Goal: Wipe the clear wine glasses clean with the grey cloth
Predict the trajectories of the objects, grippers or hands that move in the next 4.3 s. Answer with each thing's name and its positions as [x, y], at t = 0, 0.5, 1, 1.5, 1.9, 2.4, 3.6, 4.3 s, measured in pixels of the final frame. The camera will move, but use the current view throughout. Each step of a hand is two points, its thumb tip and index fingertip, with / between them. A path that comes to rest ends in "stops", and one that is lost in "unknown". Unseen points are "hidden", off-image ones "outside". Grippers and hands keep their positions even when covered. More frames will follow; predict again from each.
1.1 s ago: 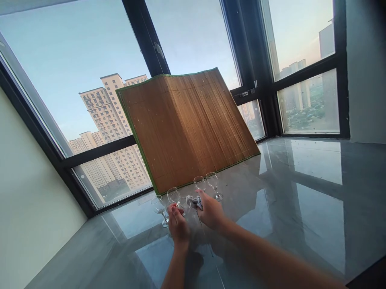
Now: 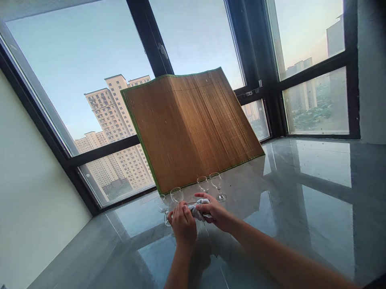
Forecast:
right hand: [197, 207]/[195, 196] [202, 204]/[203, 190] [199, 201]/[201, 192] [195, 211]/[193, 203] [195, 216]/[189, 206] [195, 218]/[190, 203] [201, 206]/[195, 193] [204, 211]/[196, 191]

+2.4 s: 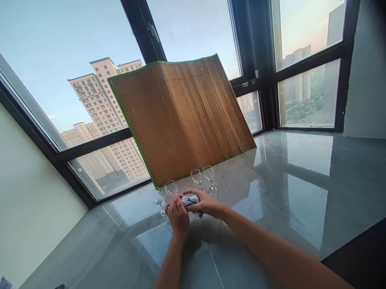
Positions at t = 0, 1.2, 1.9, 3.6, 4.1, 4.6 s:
clear wine glass: [182, 205] [182, 200] [183, 204] [214, 186] stops
clear wine glass: [159, 200] [159, 200] [159, 200] [155, 203] [161, 198] [175, 200]
left hand: [177, 199]/[184, 198] [171, 196]/[179, 198] [173, 194]/[181, 192] [149, 205]/[154, 203] [152, 202]/[159, 196] [179, 194]/[177, 192]
right hand: [188, 209]/[183, 195] [194, 198]/[189, 185] [196, 202]/[190, 184] unknown

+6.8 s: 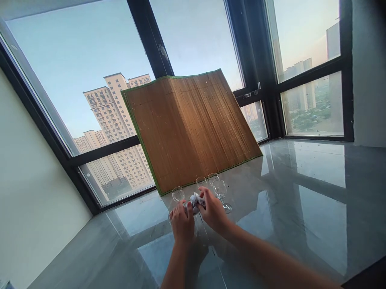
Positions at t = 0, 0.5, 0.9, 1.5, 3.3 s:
grey cloth: [195, 202] [193, 206] [195, 205] [193, 208] [194, 211]
left hand: [187, 203]/[186, 202] [186, 204]/[188, 205] [187, 203]/[188, 204] [184, 204]/[187, 206] [186, 203]/[195, 205]
right hand: [200, 203]/[198, 191] [198, 202]/[193, 202] [200, 203]/[198, 202] [198, 207]/[191, 193] [190, 217]/[186, 203]

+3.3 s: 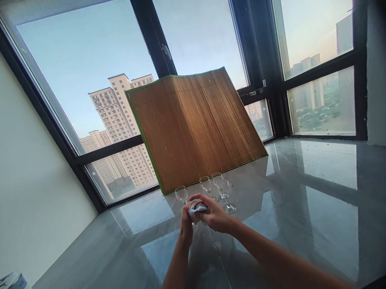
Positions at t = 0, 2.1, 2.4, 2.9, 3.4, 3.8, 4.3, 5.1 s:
grey cloth: [198, 210] [207, 191] [195, 219] [202, 231] [205, 224] [199, 203] [197, 201] [197, 205]
clear wine glass: [194, 212] [204, 207] [214, 192] stops
clear wine glass: [182, 197] [182, 197] [182, 197] [182, 197] [181, 202] [181, 207] [194, 208] [190, 208]
left hand: [189, 202]/[199, 204] [199, 201]/[202, 200] [176, 204]/[175, 203] [179, 203]/[176, 201] [182, 201]/[183, 200] [185, 210]/[181, 201] [199, 211]/[198, 208] [193, 213]/[192, 209]
right hand: [194, 216]/[190, 202] [211, 191]/[213, 181] [199, 218]/[192, 213] [210, 228]/[205, 221] [214, 218]/[207, 212] [205, 204]/[198, 193] [205, 205]/[194, 193] [202, 206]/[194, 195]

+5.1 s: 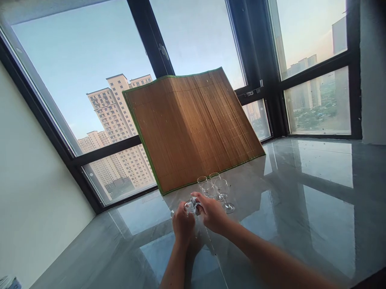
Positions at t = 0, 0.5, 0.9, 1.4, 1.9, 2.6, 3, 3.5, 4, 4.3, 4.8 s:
grey cloth: [194, 206] [197, 207] [193, 203] [196, 203] [199, 205] [201, 205] [202, 205] [203, 204] stops
clear wine glass: [186, 209] [189, 209] [188, 207] [189, 208] [191, 210] [192, 209] stops
right hand: [200, 206]/[192, 196] [200, 208]/[193, 197] [198, 209]/[188, 191] [197, 218]/[192, 203] [201, 216]/[196, 200] [203, 218]/[199, 196] [204, 217]/[200, 197] [204, 215]/[200, 198] [202, 215]/[202, 189] [205, 211]/[203, 189] [208, 205]/[202, 193]

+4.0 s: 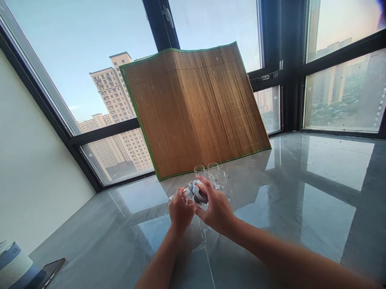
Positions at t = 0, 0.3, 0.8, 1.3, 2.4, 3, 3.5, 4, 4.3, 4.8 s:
grey cloth: [197, 193] [197, 192] [195, 191] [194, 192] [194, 199] [197, 201] stops
clear wine glass: [186, 195] [187, 195] [185, 195] [186, 196] [187, 199] [189, 200] stops
left hand: [188, 202]/[188, 194] [188, 202]/[189, 194] [186, 202]/[188, 195] [186, 202]/[188, 197] [190, 204]/[191, 198] [193, 206]/[195, 199] [197, 206]/[197, 199] [199, 206]/[200, 199] [199, 205]/[200, 200] [195, 203]/[196, 199]
right hand: [193, 204]/[196, 178] [197, 201]/[197, 179] [201, 195]/[196, 182] [199, 194]/[193, 183] [195, 215]/[190, 183] [197, 209]/[189, 190] [197, 210]/[190, 193] [197, 209]/[191, 193] [197, 209]/[191, 193] [203, 194]/[192, 184]

